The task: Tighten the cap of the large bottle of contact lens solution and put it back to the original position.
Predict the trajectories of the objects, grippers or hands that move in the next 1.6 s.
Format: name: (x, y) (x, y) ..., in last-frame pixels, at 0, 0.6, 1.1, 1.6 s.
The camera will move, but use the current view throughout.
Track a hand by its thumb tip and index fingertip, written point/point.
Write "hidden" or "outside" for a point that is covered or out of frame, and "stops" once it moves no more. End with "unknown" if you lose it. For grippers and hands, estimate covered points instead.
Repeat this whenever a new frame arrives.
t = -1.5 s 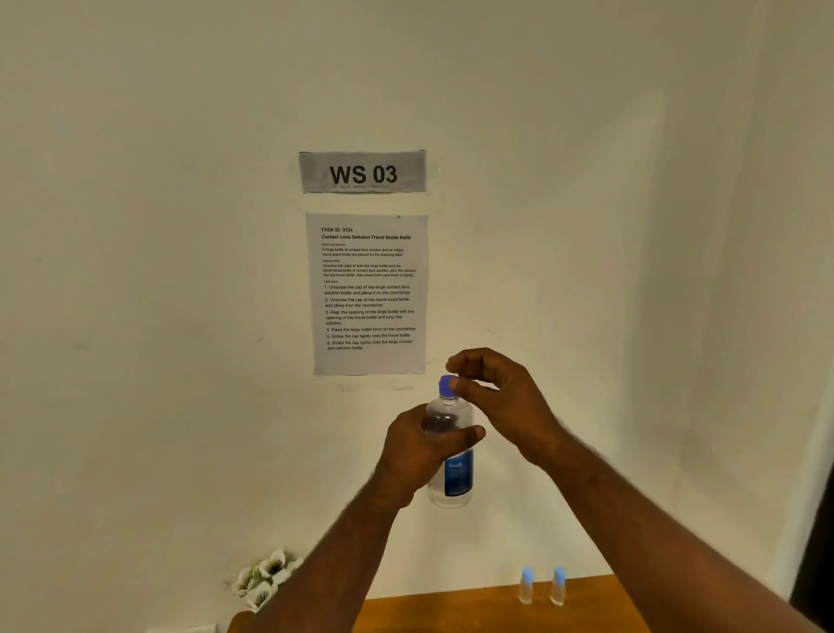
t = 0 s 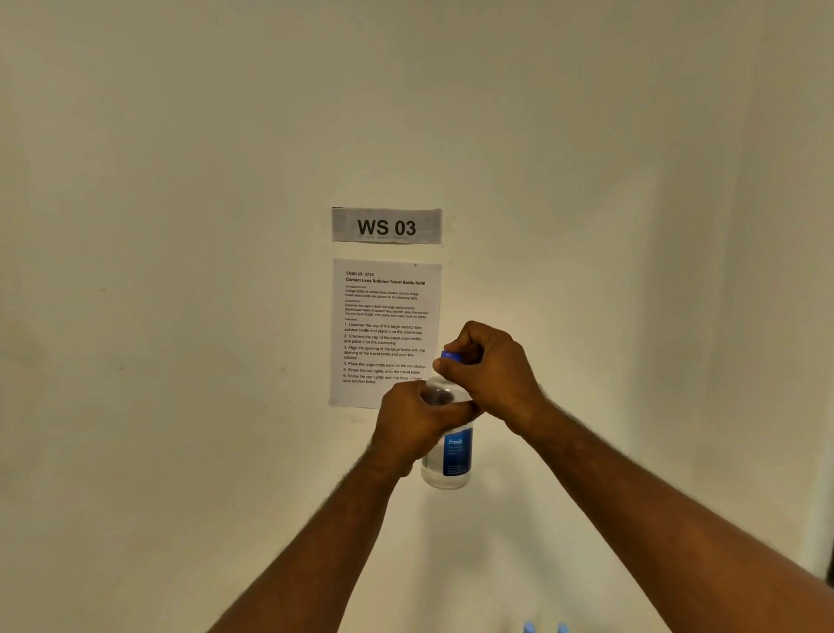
large clear solution bottle with blue cap: (447, 426) (419, 460) (388, 549) outside
left hand: (476, 400)/(448, 372) (448, 445)/(436, 425) (385, 557)/(367, 524) outside
right hand: (436, 361)/(452, 352) (422, 487)/(427, 433) (373, 578)/(393, 532) outside/(346, 619)

